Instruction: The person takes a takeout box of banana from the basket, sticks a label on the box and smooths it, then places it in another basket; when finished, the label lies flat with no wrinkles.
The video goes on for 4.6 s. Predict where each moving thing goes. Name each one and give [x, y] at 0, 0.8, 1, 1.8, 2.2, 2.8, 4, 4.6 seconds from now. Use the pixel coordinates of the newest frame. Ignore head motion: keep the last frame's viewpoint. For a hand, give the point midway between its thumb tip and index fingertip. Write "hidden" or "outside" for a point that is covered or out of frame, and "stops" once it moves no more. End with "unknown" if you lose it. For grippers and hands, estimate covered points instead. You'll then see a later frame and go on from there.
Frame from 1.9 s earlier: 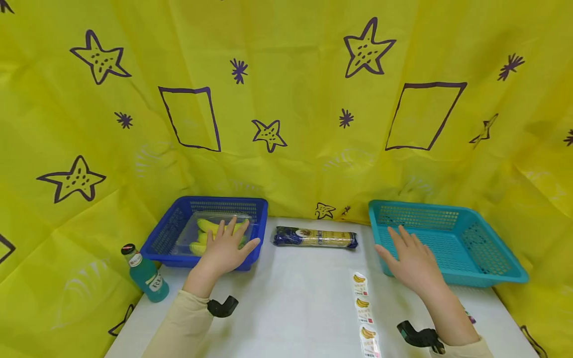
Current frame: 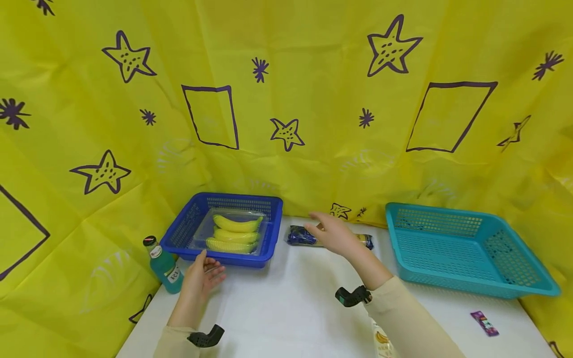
right hand: [309, 221] [285, 215] [279, 214] [261, 217] [256, 217] [255, 210] [250, 226] [258, 217]

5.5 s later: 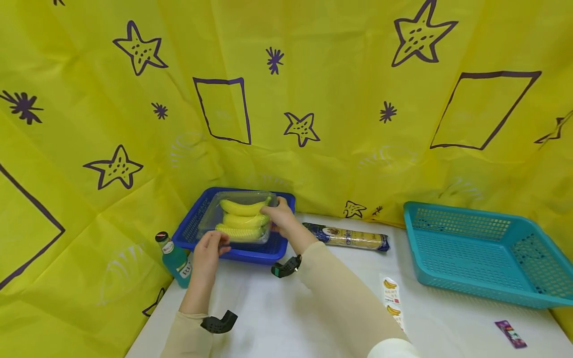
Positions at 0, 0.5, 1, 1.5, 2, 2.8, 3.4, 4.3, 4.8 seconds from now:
clear plastic box of bananas: [243, 217] [255, 212] [264, 209] [267, 210] [271, 215] [305, 230] [333, 251] [340, 270] [339, 272]
left hand: [226, 235] [215, 210] [224, 200] [233, 199] [237, 202] [267, 211] [296, 230] [306, 252] [306, 254]
right hand: [274, 202] [289, 197] [301, 196] [305, 198] [311, 199] [350, 214] [379, 233] [384, 256] [382, 259]

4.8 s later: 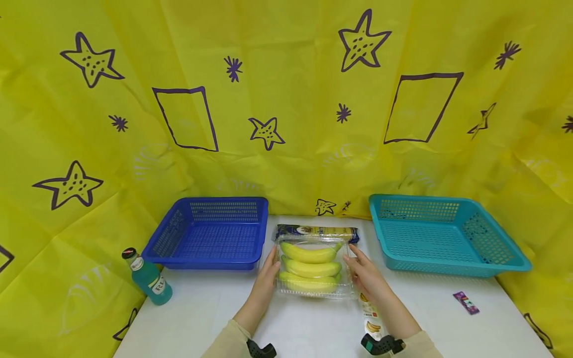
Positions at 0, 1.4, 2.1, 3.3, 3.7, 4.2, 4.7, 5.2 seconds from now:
left hand: [281, 253] [281, 253] [288, 251] [353, 312] [364, 331] [368, 332] [371, 333] [373, 340]
right hand: [352, 250] [352, 248] [357, 249] [369, 260] [369, 262] [367, 270] [366, 271] [366, 279]

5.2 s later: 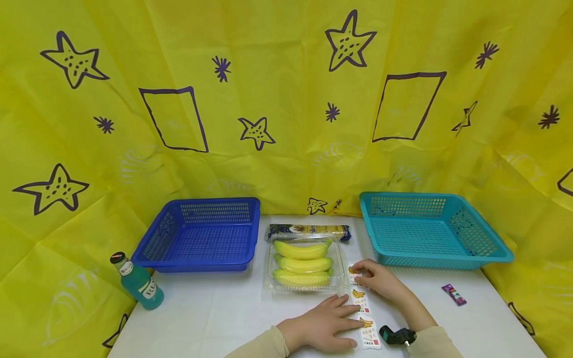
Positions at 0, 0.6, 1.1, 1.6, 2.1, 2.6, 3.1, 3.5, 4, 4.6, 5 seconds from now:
white banana label sticker: [355, 274] [355, 274] [354, 274] [353, 272] [355, 273] [355, 272] [358, 269] [358, 265] [357, 260] stops
right hand: [357, 275] [357, 283] [356, 283] [358, 283] [361, 275] [363, 275] [364, 271] [364, 269] [362, 266] stops

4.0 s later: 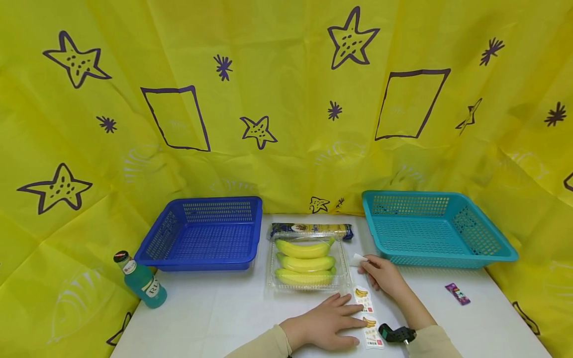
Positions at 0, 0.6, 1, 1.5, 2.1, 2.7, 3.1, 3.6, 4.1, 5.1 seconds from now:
white banana label sticker: [359, 260] [357, 260] [359, 259] [358, 260] [360, 260] [360, 261] [361, 260] [362, 260] [357, 252] [318, 243]
right hand: [365, 265] [365, 263] [364, 262] [365, 260] [365, 261] [366, 261] [367, 260] [367, 260] [362, 252] [323, 244]

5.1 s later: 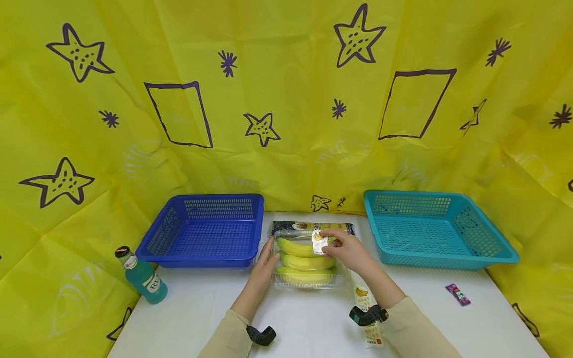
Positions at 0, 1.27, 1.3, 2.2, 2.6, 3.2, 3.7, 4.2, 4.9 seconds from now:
white banana label sticker: [320, 242] [307, 249] stops
right hand: [324, 242] [312, 251] [312, 251] [317, 249] [319, 243] [317, 246] [318, 241] [317, 235] [321, 229]

